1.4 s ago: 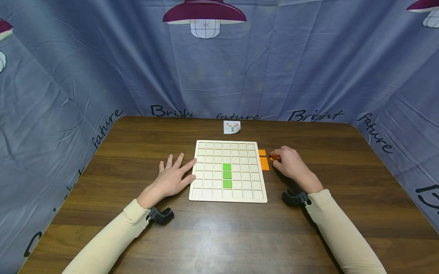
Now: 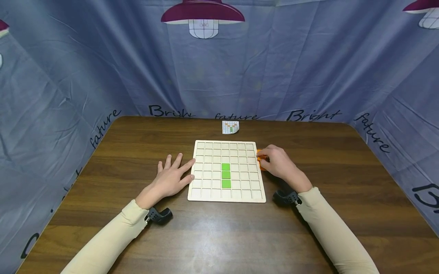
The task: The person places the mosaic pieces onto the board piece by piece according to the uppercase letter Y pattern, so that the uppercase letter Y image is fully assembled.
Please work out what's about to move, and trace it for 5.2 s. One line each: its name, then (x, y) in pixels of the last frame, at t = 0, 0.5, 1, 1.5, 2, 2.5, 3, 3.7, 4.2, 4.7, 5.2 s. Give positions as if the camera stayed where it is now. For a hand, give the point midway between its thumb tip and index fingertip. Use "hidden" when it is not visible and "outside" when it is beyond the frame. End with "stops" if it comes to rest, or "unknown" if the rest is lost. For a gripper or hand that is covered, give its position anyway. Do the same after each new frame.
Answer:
orange square mosaic tile: (261, 158) (243, 158) (231, 157) (224, 156) (218, 157) stops
right hand: (263, 157) (245, 157) (233, 157) (225, 157) (219, 158) stops

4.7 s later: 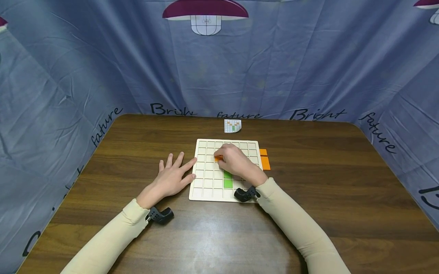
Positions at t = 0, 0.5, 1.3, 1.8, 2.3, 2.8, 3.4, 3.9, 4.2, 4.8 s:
right hand: (220, 159) (221, 158) (246, 150) (263, 148) stops

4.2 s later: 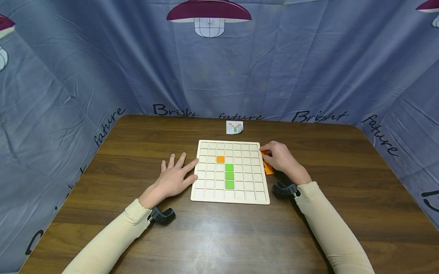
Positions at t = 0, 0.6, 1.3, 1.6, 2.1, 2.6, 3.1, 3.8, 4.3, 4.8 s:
orange square mosaic tile: (265, 153) (265, 153) (264, 153) (262, 153) (262, 152) (261, 154) (260, 154) (243, 151) (227, 149) (216, 150)
right hand: (265, 153) (266, 153) (264, 153) (263, 153) (262, 153) (264, 154) (262, 153) (245, 151) (229, 151) (218, 153)

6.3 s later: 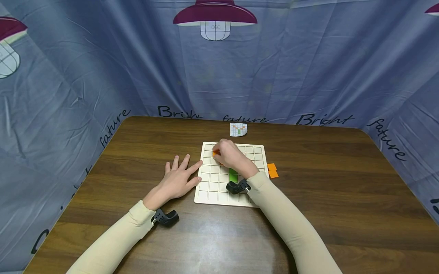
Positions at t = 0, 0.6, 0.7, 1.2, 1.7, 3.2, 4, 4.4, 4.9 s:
right hand: (219, 156) (219, 157) (220, 156) (219, 156) (220, 156) (263, 155) (275, 163) stops

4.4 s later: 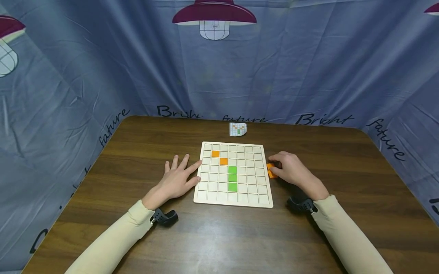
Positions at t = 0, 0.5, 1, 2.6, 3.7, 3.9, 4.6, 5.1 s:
orange square mosaic tile: (270, 166) (270, 167) (270, 165) (271, 163) (273, 163) (273, 164) (256, 159) (244, 158)
right hand: (274, 164) (274, 165) (275, 164) (274, 163) (274, 163) (275, 164) (259, 158) (247, 161)

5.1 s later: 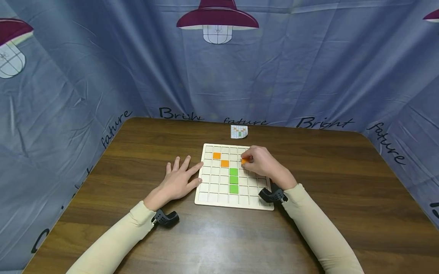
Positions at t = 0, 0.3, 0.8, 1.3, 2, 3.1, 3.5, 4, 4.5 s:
right hand: (248, 164) (246, 164) (244, 165) (244, 164) (243, 164) (244, 164) (248, 164) (261, 163) (274, 170)

